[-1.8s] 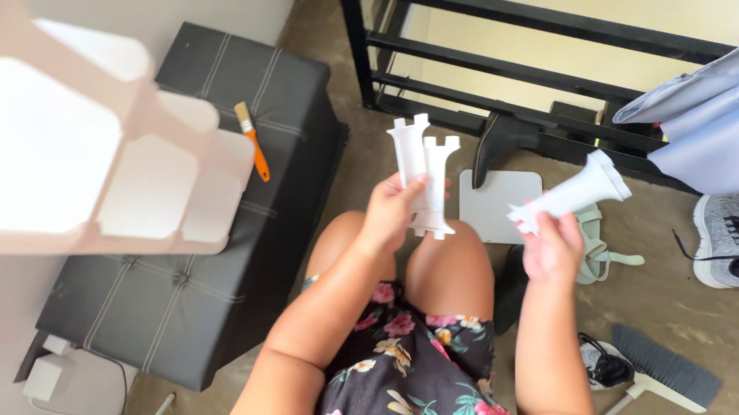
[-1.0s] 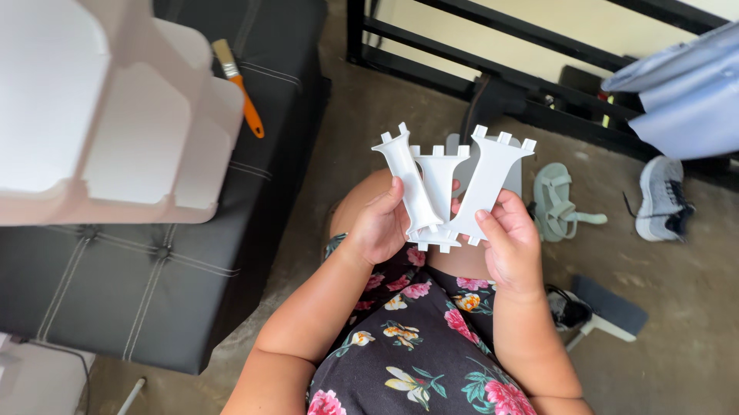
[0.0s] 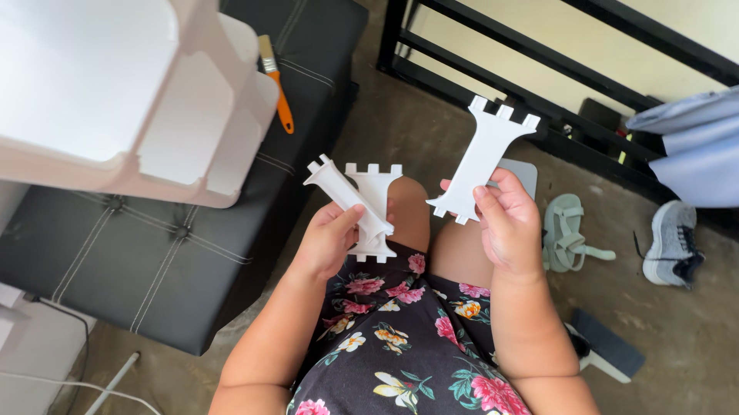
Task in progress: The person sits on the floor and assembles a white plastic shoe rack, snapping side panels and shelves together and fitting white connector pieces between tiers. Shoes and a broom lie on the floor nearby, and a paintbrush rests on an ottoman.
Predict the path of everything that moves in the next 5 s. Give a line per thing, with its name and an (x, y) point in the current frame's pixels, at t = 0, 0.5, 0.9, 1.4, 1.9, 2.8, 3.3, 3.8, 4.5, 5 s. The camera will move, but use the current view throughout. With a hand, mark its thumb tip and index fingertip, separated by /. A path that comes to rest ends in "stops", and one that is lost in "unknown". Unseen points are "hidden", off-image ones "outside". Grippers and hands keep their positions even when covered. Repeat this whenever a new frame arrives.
white plastic rack connector: (483, 158) (481, 175) (481, 154) (413, 9) outside hidden hidden hidden outside hidden
white plastic rack connector: (349, 199) (332, 200) (344, 192) (277, 187) (50, 238) (81, 272) (112, 248) (139, 237) (133, 225) (106, 232)
white plastic rack connector: (374, 205) (356, 204) (369, 197) (308, 186) (70, 207) (86, 243) (120, 224) (150, 214) (162, 207) (135, 212)
left hand: (359, 207)/(380, 202) (343, 206)/(364, 201) (357, 203)/(373, 199) (292, 198)/(303, 176) (86, 226)/(89, 205) (108, 261)/(99, 233) (131, 241)/(141, 219) (152, 230)/(158, 208) (153, 219)/(161, 196) (119, 229)/(131, 194)
right hand: (482, 191)/(472, 172) (506, 174)/(451, 174) (484, 175)/(467, 166) (406, 51)/(405, 28) outside outside outside outside outside (116, 110)/(75, 96)

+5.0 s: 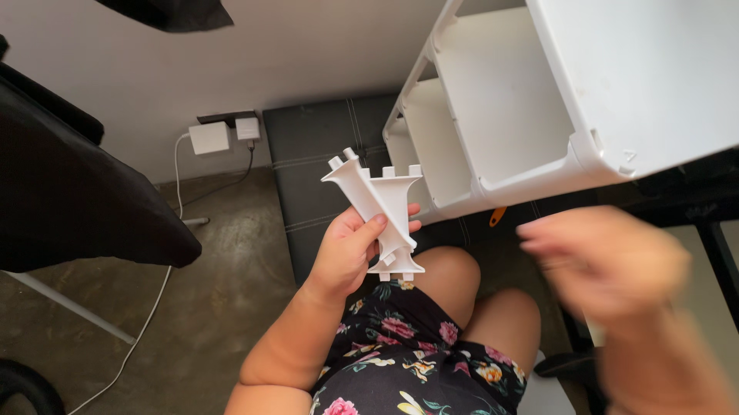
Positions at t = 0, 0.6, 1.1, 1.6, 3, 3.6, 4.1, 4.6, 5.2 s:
white plastic rack connector: (369, 205) (404, 241) (406, 246) (407, 264) outside outside hidden hidden hidden
white plastic rack connector: (396, 213) (417, 244) (417, 245) (415, 246) (378, 233) (384, 241) (380, 237) (375, 238) (443, 278)
left hand: (381, 214)/(402, 201) (390, 234)/(417, 229) (385, 234)/(416, 232) (395, 239)/(418, 229) (351, 209)/(396, 227) (358, 218)/(401, 233) (355, 220)/(400, 236) (335, 222)/(392, 226) (452, 350)/(453, 251)
right hand: (537, 227)/(543, 214) (431, 258)/(429, 242) (429, 260)/(426, 243) (424, 276)/(411, 249) outside outside unknown

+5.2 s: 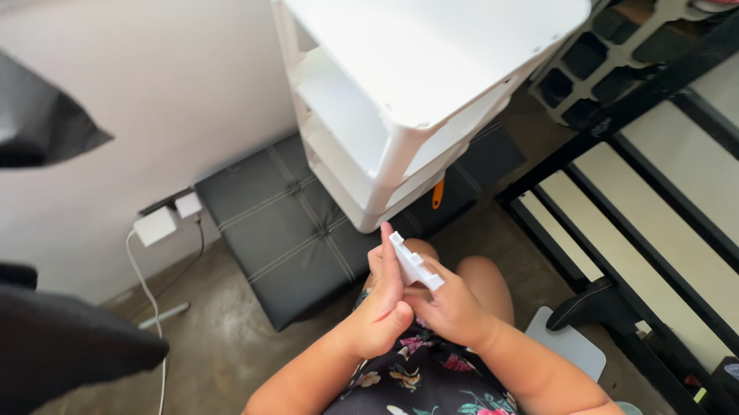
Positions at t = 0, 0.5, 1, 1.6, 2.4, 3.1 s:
white plastic rack connector: (413, 265) outside outside hidden hidden (370, 161)
left hand: (396, 311)/(383, 230) (374, 303)/(400, 236) (380, 293)/(409, 240) (421, 274)/(425, 248) (500, 262)/(504, 249) (477, 299)/(480, 241)
right hand: (405, 299)/(401, 258) outside (573, 2)/outside (522, 265)/(527, 249) (521, 291)/(519, 281) (641, 371)/(645, 365)

